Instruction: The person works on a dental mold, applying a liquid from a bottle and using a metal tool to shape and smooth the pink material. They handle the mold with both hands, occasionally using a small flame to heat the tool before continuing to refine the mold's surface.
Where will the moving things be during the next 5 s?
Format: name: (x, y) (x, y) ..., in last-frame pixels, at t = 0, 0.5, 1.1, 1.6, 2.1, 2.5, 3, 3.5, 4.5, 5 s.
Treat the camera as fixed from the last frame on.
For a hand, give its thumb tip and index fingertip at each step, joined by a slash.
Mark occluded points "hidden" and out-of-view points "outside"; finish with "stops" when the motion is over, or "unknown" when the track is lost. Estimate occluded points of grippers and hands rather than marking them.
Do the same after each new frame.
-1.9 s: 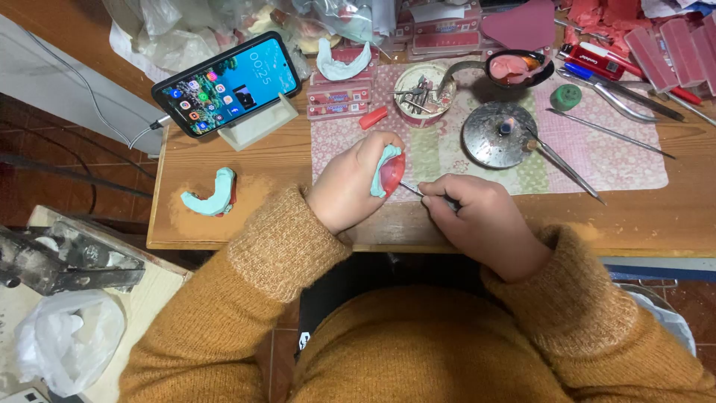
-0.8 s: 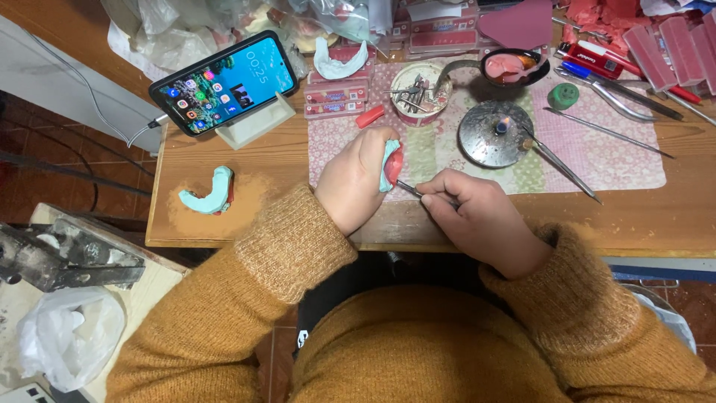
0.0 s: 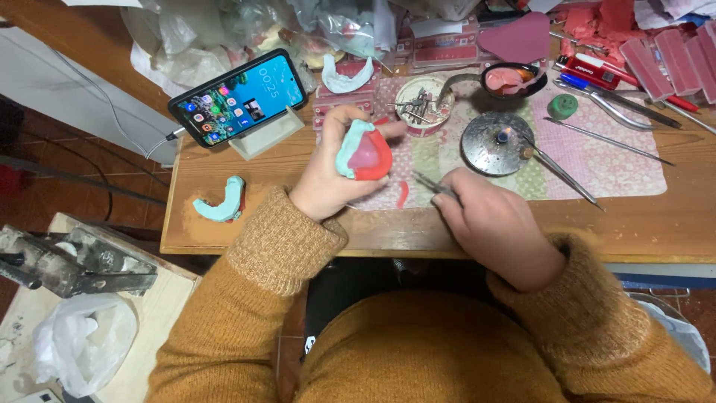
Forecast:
teal dental mold with red wax rim and pink palate: (365, 152) (364, 152) (377, 151) (378, 151) (381, 155) (389, 162) (391, 171) (392, 172) (392, 167) (391, 158)
flat metal scalpel: (434, 187) (411, 190) (472, 116) (539, 36) (594, 4) (504, 86) (412, 169) (414, 173) (416, 174) hidden
left hand: (388, 179)/(367, 122) (378, 180)/(367, 109) (378, 186)/(382, 115) (376, 187)/(381, 117) (377, 189)/(387, 110) (385, 194)/(395, 122) (392, 207)/(397, 132) (396, 206)/(397, 133) (393, 203)/(395, 129) (391, 193)/(388, 120)
right hand: (436, 202)/(448, 193) (400, 207)/(419, 194) (558, 121)/(572, 110) (524, 58)/(540, 47) (598, 34)/(582, 46) (465, 169)/(462, 158) (404, 200)/(427, 179) (409, 200)/(433, 186) (409, 196)/(440, 182) (406, 189)/(439, 183)

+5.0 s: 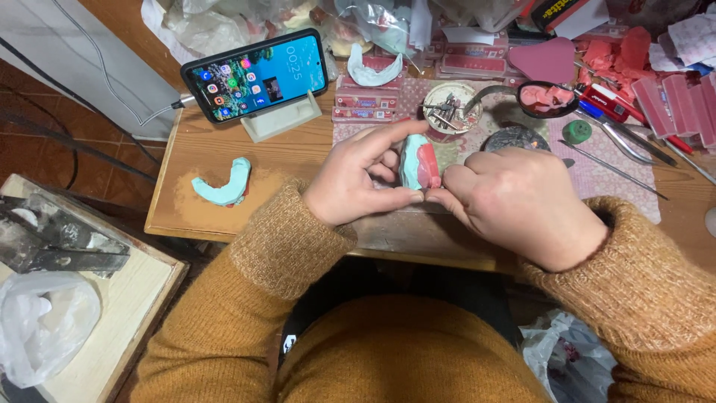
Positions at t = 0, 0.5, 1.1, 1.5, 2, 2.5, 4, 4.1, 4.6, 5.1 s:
teal dental mold with red wax rim and pink palate: (421, 163) (404, 141) (380, 117) (371, 112) (382, 121) (395, 138) (420, 143) (417, 143) (457, 148) (458, 151)
flat metal scalpel: hidden hidden hidden (417, 184) (504, 130) (627, 55) (680, 208) stops
translucent plastic torch bottle: (710, 222) (710, 222) (710, 222) (710, 222) hidden hidden outside outside (508, 208) (495, 200)
left hand: (414, 199)/(424, 125) (406, 181)/(399, 101) (392, 154)/(363, 72) (385, 151)/(352, 74) (389, 158)/(364, 84) (398, 168)/(388, 102) (432, 178)/(404, 105) (432, 179)/(399, 113) (462, 181)/(437, 114) (461, 179)/(440, 118)
right hand: (433, 196)/(467, 195) (584, 89)/(620, 92) (533, 151)/(553, 137) (413, 197)/(426, 182) (535, 117)/(542, 99) (577, 80)/(587, 72) (705, 213)/outside (712, 216)/outside (473, 233)/(529, 185) (464, 224)/(509, 182)

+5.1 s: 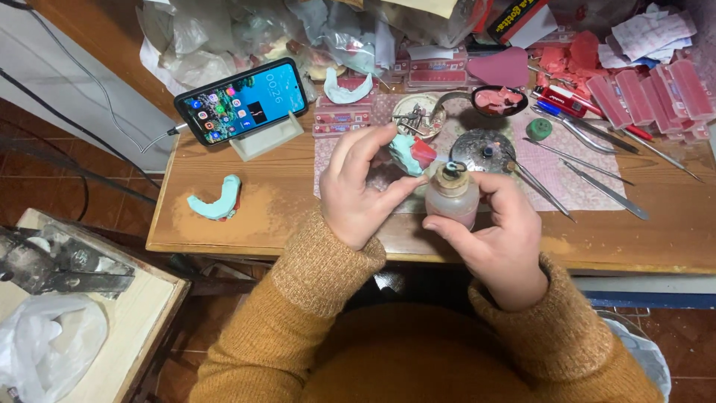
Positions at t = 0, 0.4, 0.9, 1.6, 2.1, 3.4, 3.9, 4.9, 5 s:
teal dental mold with red wax rim and pink palate: (412, 154) (404, 150) (398, 151) (401, 153) (403, 157) (409, 156) (413, 165) (418, 171) (417, 171)
translucent plastic torch bottle: (452, 196) (461, 196) (460, 195) (459, 196) (478, 194) (541, 204) (463, 207) (474, 201) (473, 201)
left hand: (420, 180)/(390, 127) (416, 178)/(376, 123) (414, 180)/(377, 126) (396, 174)/(388, 129) (392, 176)/(397, 127) (409, 187)/(395, 122) (416, 186)/(409, 132) (406, 189)/(418, 136) (408, 189)/(416, 137)
right hand: (429, 221)/(464, 179) (439, 219)/(470, 180) (438, 217)/(470, 181) (434, 221)/(462, 182) (453, 216)/(482, 179) (516, 226)/(548, 184) (442, 246)/(458, 198) (451, 230)/(476, 188) (449, 229)/(474, 191)

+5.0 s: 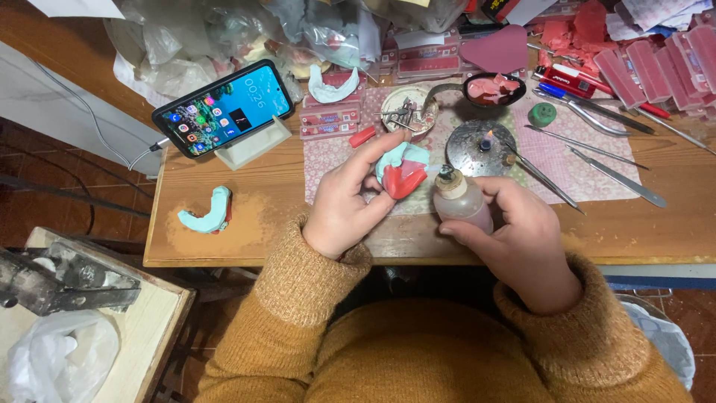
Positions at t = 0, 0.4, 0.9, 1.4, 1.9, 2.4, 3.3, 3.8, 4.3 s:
teal dental mold with red wax rim and pink palate: (403, 170) (397, 173) (398, 167) (392, 170) (387, 184) (386, 188) (386, 177) (390, 187) (389, 186)
translucent plastic torch bottle: (462, 201) (470, 202) (465, 203) (454, 214) (440, 218) (425, 230) (543, 189) (681, 193) (681, 193)
left hand: (395, 189)/(398, 133) (401, 202)/(386, 136) (407, 194)/(398, 137) (398, 194)/(391, 121) (405, 184)/(384, 146) (408, 184)/(382, 150) (403, 198)/(386, 127) (400, 219)/(395, 156) (402, 221)/(395, 155)
right hand: (443, 228)/(467, 186) (458, 227)/(480, 178) (452, 232)/(474, 175) (442, 244)/(459, 193) (430, 247)/(450, 196) (422, 263)/(433, 216) (516, 212)/(556, 170) unknown

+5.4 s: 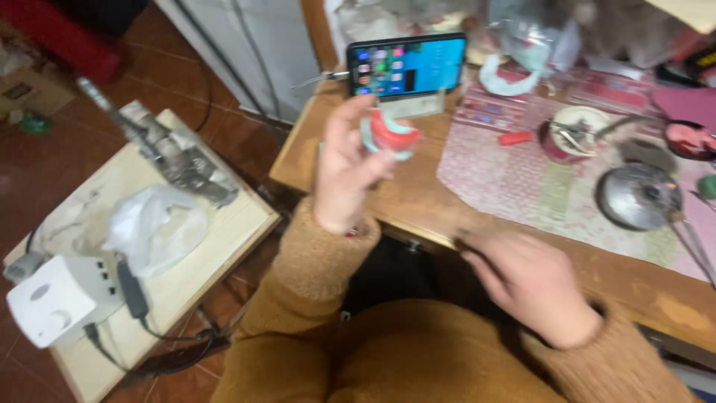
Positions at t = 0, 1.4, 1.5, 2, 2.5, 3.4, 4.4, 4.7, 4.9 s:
teal dental mold with red wax rim and pink palate: (389, 134) (259, 171) (257, 171) (226, 152) (354, 144) (343, 139) stops
left hand: (391, 153)/(374, 98) (251, 180)/(245, 148) (250, 179)/(244, 147) (226, 166)/(219, 117) (352, 160)/(360, 126) (328, 154)/(344, 145) (318, 157)/(336, 136) (311, 153)/(323, 121) (309, 151)/(322, 119)
right hand: (470, 258)/(469, 238) (541, 154)/(558, 161) (536, 156)/(561, 158) (324, 202)/(361, 140) (367, 188)/(371, 182) (387, 163)/(354, 135) stops

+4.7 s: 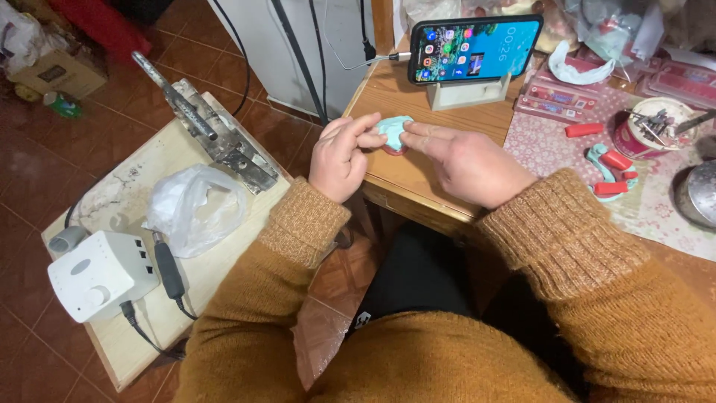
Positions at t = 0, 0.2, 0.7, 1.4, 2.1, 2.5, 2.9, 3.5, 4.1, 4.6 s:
teal dental mold with red wax rim and pink palate: (393, 133) (391, 133) (404, 136) (609, 201) (638, 209) (623, 204) (621, 202) (644, 175) (713, 166) (696, 188)
metal wax spatula with round handle: hidden hidden outside outside outside outside (706, 268) outside outside outside
left hand: (357, 147)/(373, 115) (355, 145)/(373, 114) (411, 154)/(419, 121) (589, 226)/(632, 164) (610, 249)/(661, 185) (621, 247)/(638, 180) (622, 242)/(636, 179) (634, 219)/(665, 137) (685, 210)/outside (661, 216)/outside
right hand: (430, 164)/(401, 135) (433, 165)/(401, 134) (549, 240)/(541, 213) outside outside (674, 275)/(677, 262) (653, 276)/(659, 259) outside outside outside

